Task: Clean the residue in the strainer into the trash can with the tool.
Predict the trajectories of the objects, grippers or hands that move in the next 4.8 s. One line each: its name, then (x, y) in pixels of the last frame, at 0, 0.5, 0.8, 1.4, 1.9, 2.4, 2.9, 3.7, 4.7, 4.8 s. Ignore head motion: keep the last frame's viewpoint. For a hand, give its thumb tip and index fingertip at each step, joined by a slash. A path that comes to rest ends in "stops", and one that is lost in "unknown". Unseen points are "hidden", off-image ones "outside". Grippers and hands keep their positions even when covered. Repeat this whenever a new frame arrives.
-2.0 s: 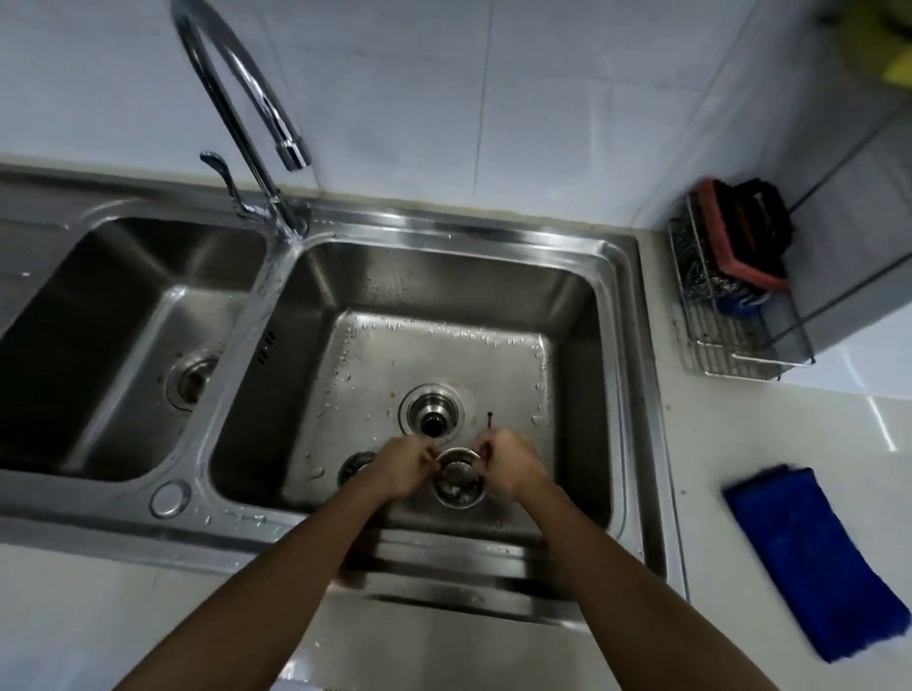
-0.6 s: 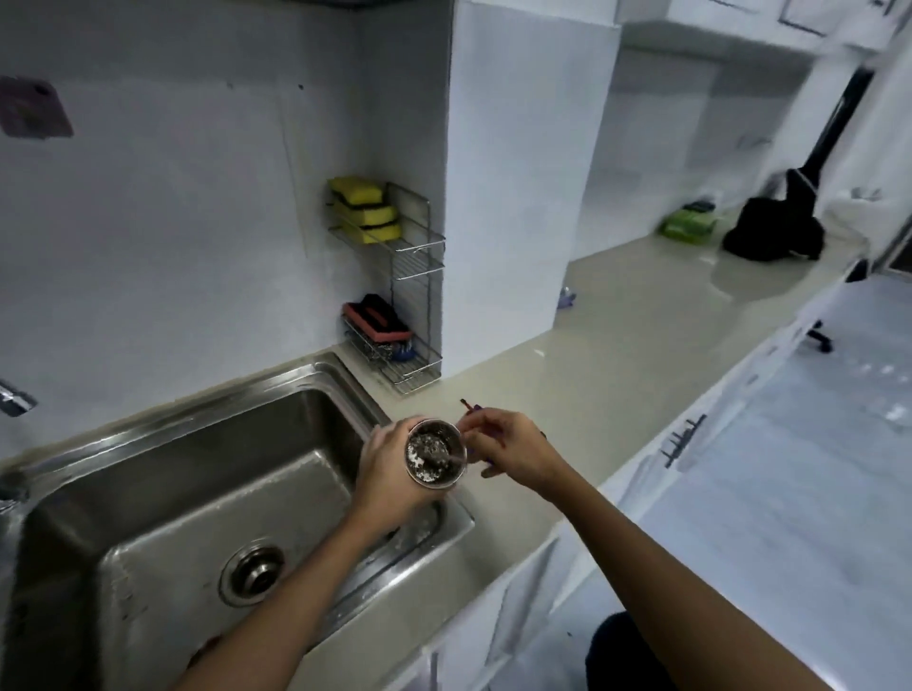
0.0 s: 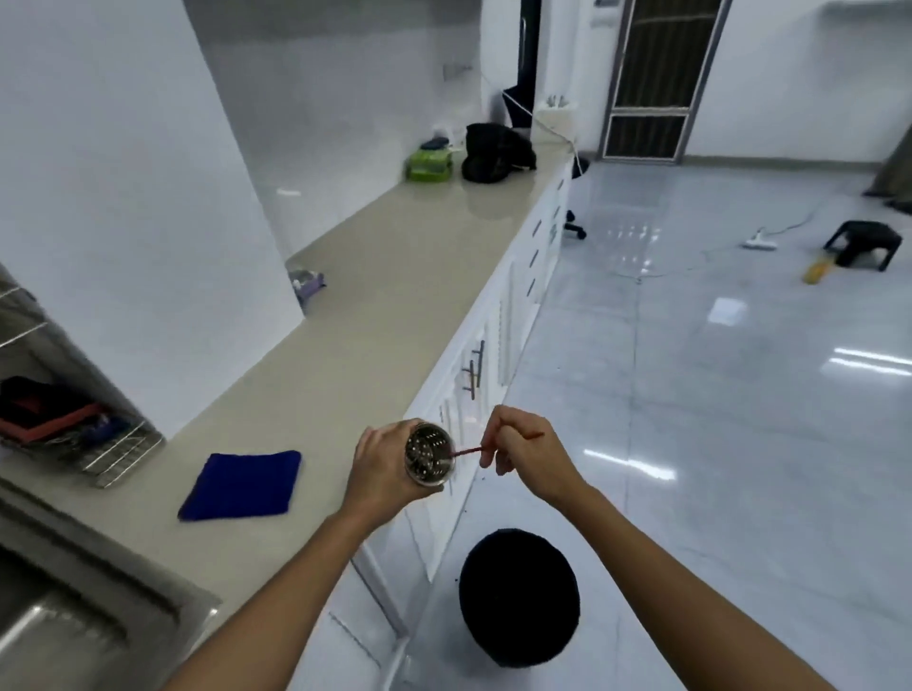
round metal sink strainer: (429, 453) (524, 451) (537, 452) (558, 450) (552, 454) (538, 436) (540, 438) (546, 437) (537, 421) (532, 422)
thin red cleaning tool: (467, 452) (555, 451) (561, 457) (587, 444) (577, 441) (565, 427) (564, 427) (572, 418) (569, 421) (568, 431)
left hand: (449, 490)/(429, 432) (543, 472)/(524, 433) (559, 471)/(540, 434) (571, 473)/(559, 426) (568, 474)/(556, 430) (557, 463)/(538, 413) (559, 466)/(539, 415) (565, 471)/(545, 414) (561, 451)/(532, 398) (557, 451)/(526, 399)
right hand: (504, 440)/(490, 450) (563, 450)/(558, 457) (575, 447)/(570, 459) (599, 430)/(601, 445) (584, 433)/(584, 449) (573, 421)/(573, 431) (575, 423)/(570, 434) (580, 407)/(580, 426) (585, 415)/(579, 430) (578, 426)/(574, 443)

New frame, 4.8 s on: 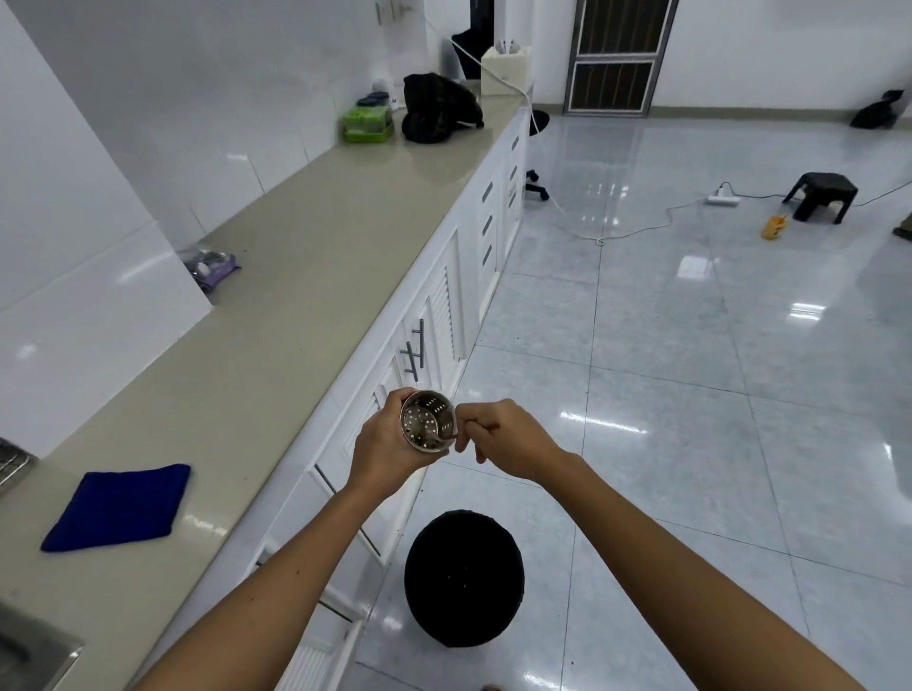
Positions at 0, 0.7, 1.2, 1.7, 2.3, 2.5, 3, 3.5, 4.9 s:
thin red cleaning tool: (459, 433) (467, 421) (469, 421) (468, 413) (463, 413) (462, 390) (460, 383) (454, 410) (456, 405)
right hand: (473, 425)/(463, 448) (481, 407)/(475, 428) (481, 407)/(478, 428) (483, 402)/(477, 424) (481, 396)/(472, 417) (487, 362)/(475, 387) (494, 352)/(481, 376) (458, 403)/(460, 427) (464, 394)/(462, 410)

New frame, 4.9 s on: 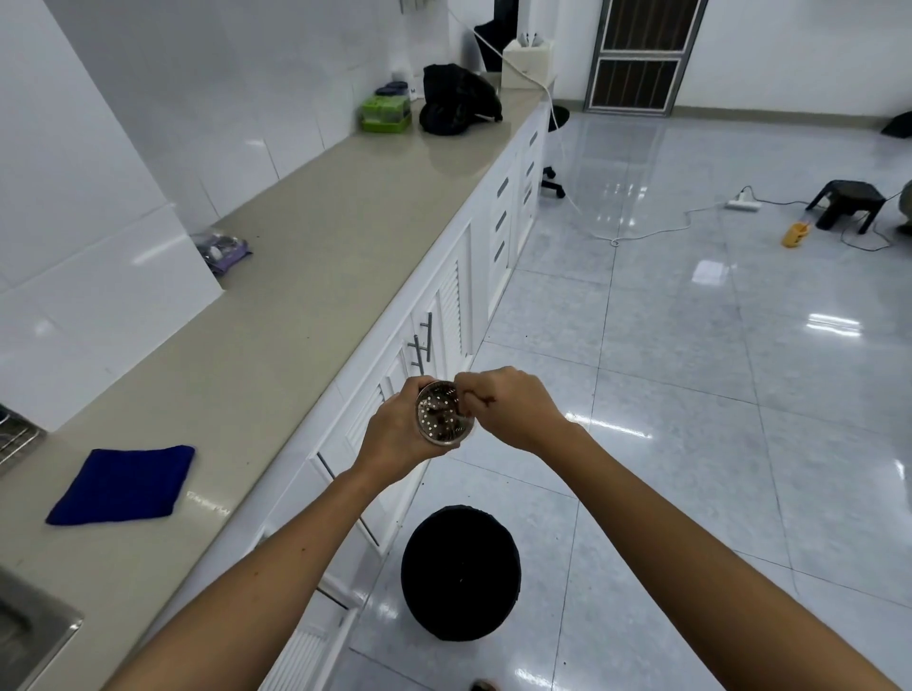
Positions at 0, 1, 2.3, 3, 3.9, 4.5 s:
round metal sink strainer: (443, 413) (432, 391) (446, 395) (442, 409) (434, 410) (435, 415)
left hand: (465, 446)/(441, 387) (462, 415)/(422, 366) (465, 421)/(442, 368) (465, 436)/(439, 380) (461, 439)/(430, 380) (460, 445)/(426, 389)
right hand: (469, 391)/(466, 407) (492, 371)/(483, 398) (479, 374)/(479, 393) (486, 397)/(470, 417) (470, 391)/(456, 416) (485, 359)/(481, 387)

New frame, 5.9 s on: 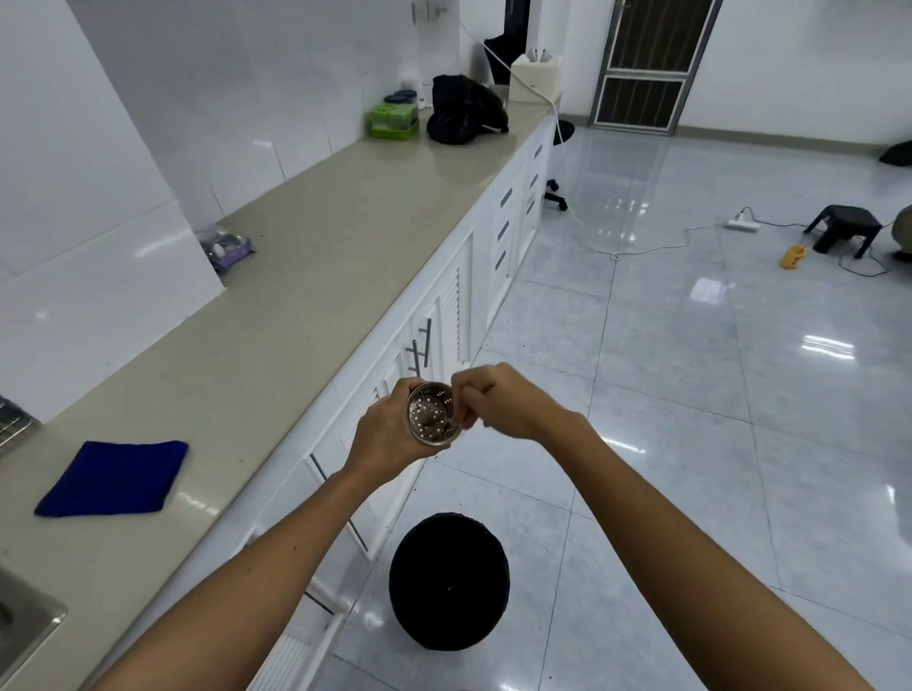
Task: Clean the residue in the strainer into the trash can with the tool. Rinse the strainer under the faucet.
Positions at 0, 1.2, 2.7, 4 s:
round metal sink strainer: (433, 413) (270, 408) outside outside
thin red cleaning tool: (460, 403) (302, 340) outside outside
left hand: (457, 444)/(430, 387) (246, 409)/(230, 392) outside outside
right hand: (473, 392)/(462, 416) (302, 385)/(301, 388) outside outside

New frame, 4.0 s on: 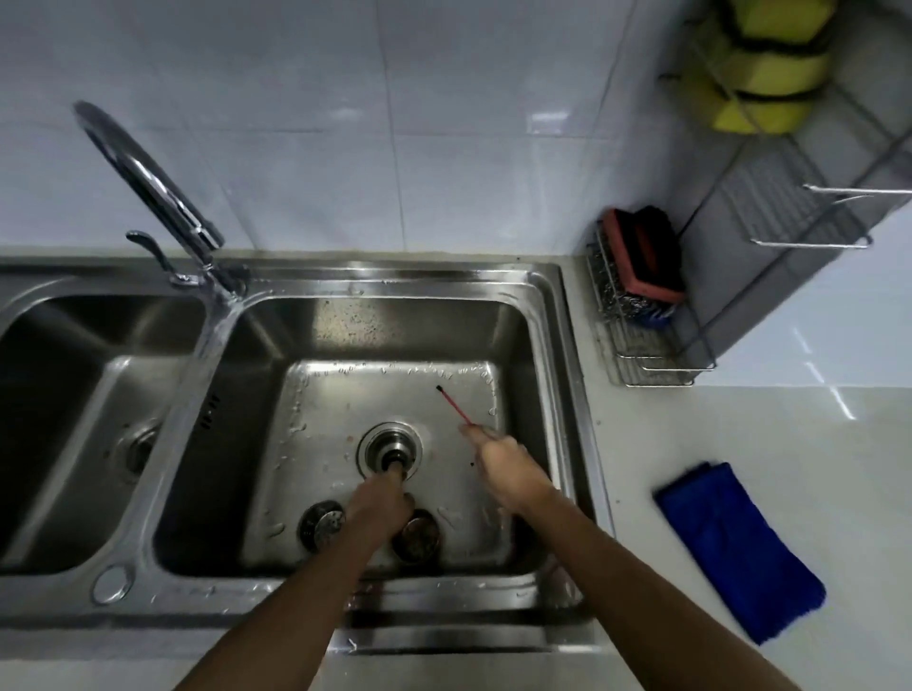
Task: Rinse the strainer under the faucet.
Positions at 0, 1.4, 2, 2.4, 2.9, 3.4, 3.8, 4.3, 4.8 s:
chrome faucet lever handle: (157, 254) (157, 254) (157, 254) (157, 254) (157, 254) (157, 254) (144, 242) (142, 237) (139, 233)
left hand: (407, 492)/(399, 471) (622, 492)/(606, 419) (572, 489)/(555, 419) (425, 494)/(402, 416) (204, 460)/(163, 420) (197, 480)/(157, 441) (201, 476)/(146, 434) (203, 475)/(148, 433) (205, 477)/(156, 435)
right hand: (479, 454)/(455, 424) (646, 381)/(655, 377) (636, 404)/(652, 349) (546, 409)/(579, 349) (366, 408)/(370, 353) (188, 326)/(156, 274) (169, 308)/(126, 249) (168, 309)/(130, 244) (165, 311)/(132, 243)

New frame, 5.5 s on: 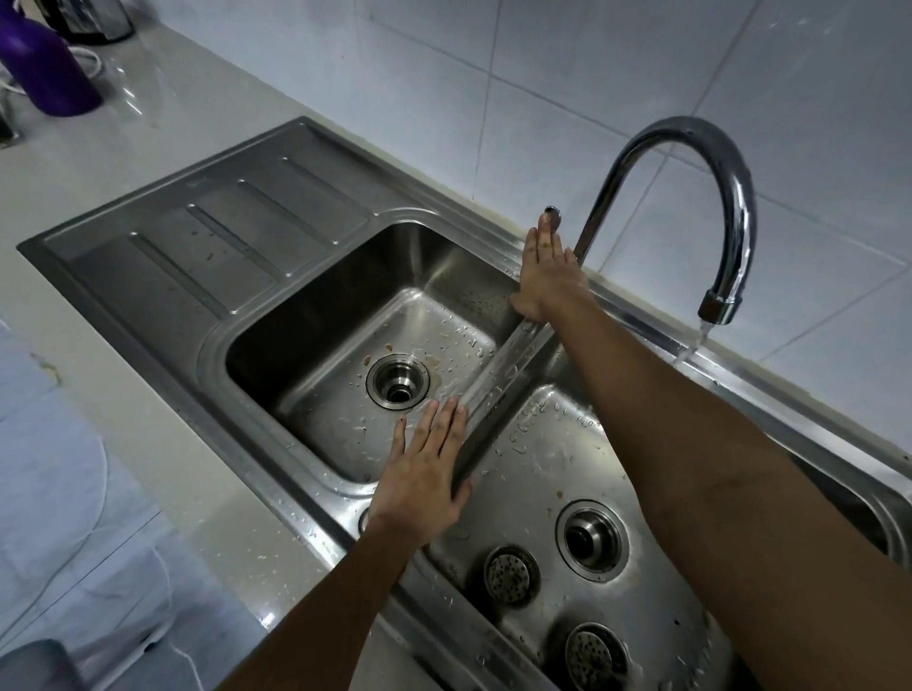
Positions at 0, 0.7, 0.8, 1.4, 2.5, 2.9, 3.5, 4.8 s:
round metal sink strainer: (510, 576) (510, 576) (510, 576) (515, 567) (702, 381) (658, 386) (704, 331) (655, 358)
chrome faucet lever handle: (551, 221) (549, 241) stops
left hand: (477, 471)/(459, 404) (477, 471)/(459, 403) (476, 469)/(459, 401) (477, 471)/(460, 402) (674, 349)/(674, 335) (626, 357)/(632, 347) (657, 340)/(653, 318) (624, 323)/(614, 339)
right hand: (520, 299)/(537, 226) (518, 459)/(522, 415) (517, 521)/(516, 476) (546, 555)/(545, 554) (743, 383)/(741, 377) (688, 390)/(694, 382) (736, 353)/(749, 356) (700, 343)/(698, 357)

